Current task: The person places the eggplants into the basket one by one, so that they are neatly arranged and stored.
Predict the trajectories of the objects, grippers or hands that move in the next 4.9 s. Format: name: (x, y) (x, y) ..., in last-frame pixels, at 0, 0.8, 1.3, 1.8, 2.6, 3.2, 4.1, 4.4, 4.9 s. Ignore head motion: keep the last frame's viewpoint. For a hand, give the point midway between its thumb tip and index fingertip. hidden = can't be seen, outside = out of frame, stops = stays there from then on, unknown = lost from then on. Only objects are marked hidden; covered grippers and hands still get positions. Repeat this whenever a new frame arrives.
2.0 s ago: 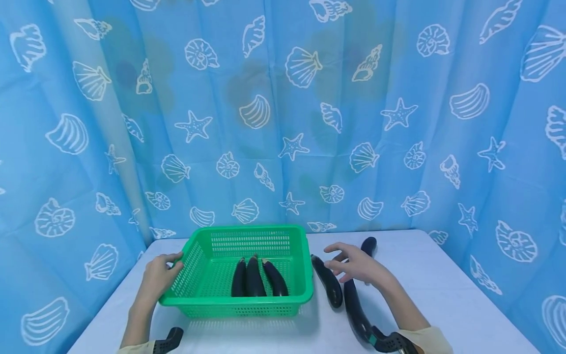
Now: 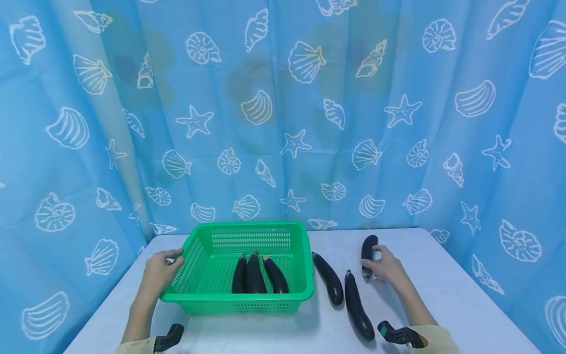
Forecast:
small dark purple eggplant: (367, 255) (369, 256) (369, 257) (368, 257) (365, 257) (362, 257) (357, 254) (355, 251) (350, 246)
right hand: (371, 250) (373, 254) (374, 254) (374, 253) (372, 253) (369, 253) (363, 249) (361, 246) (357, 242)

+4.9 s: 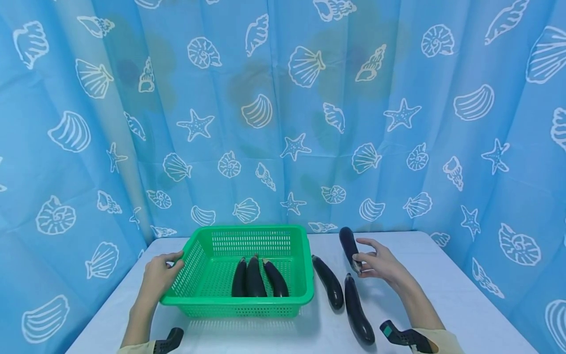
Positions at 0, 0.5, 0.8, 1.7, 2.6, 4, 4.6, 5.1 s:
small dark purple eggplant: (350, 249) (343, 247) (337, 246) (307, 238) (285, 240) (264, 253) (255, 262) (252, 267)
right hand: (357, 245) (350, 242) (345, 242) (316, 233) (294, 237) (272, 247) (264, 256) (260, 260)

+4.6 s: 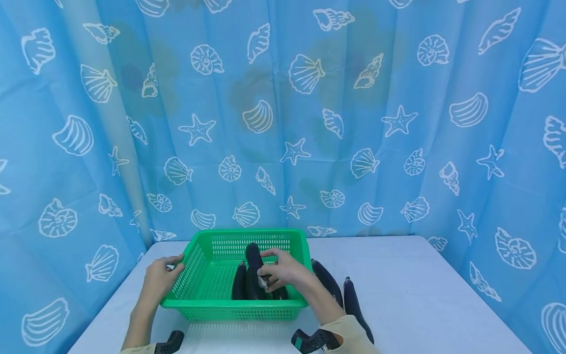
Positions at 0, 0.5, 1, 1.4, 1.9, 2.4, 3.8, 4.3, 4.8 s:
small dark purple eggplant: (256, 265) (252, 270) (246, 272) (243, 272) (241, 270) (237, 270) (215, 282) stops
right hand: (265, 259) (260, 263) (255, 266) (252, 266) (249, 264) (246, 263) (246, 267) (248, 263) (260, 253)

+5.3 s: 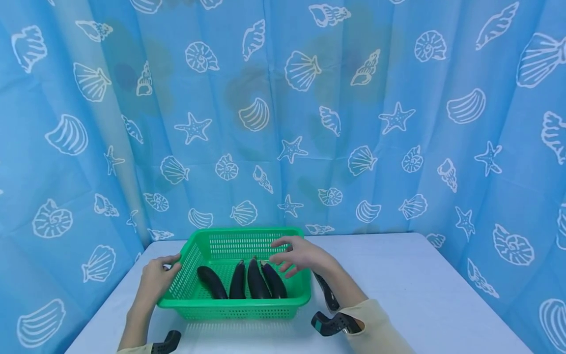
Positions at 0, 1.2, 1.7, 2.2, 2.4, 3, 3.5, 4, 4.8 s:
right hand: (274, 249) (316, 254) (328, 264) (337, 268) (339, 269) (349, 274) (349, 283) (347, 287) (349, 288)

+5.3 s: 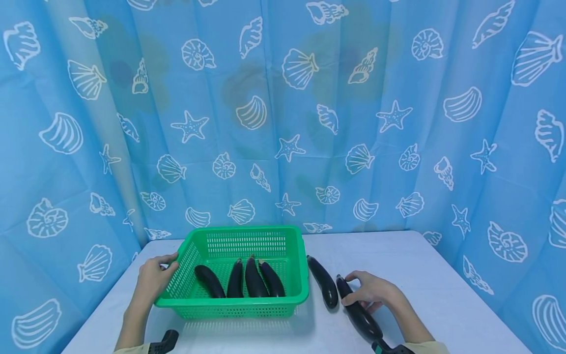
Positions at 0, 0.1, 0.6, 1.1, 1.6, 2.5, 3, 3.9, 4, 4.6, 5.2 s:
long dark purple eggplant: (356, 310) (357, 310) (357, 310) (358, 310) (357, 306) (353, 294) (352, 291) (346, 284) (344, 283) (335, 275) (329, 269)

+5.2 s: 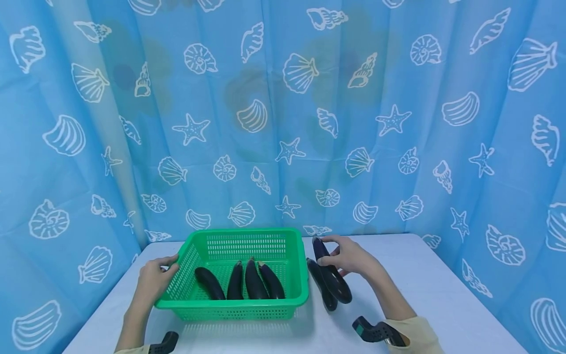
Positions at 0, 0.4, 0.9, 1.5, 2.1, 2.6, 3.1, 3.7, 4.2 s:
long dark purple eggplant: (329, 271) (318, 264) (304, 257) (293, 257) (286, 262) (280, 268) (279, 272) stops
right hand: (323, 246) (314, 240) (301, 232) (291, 232) (284, 237) (278, 243) (276, 247) stops

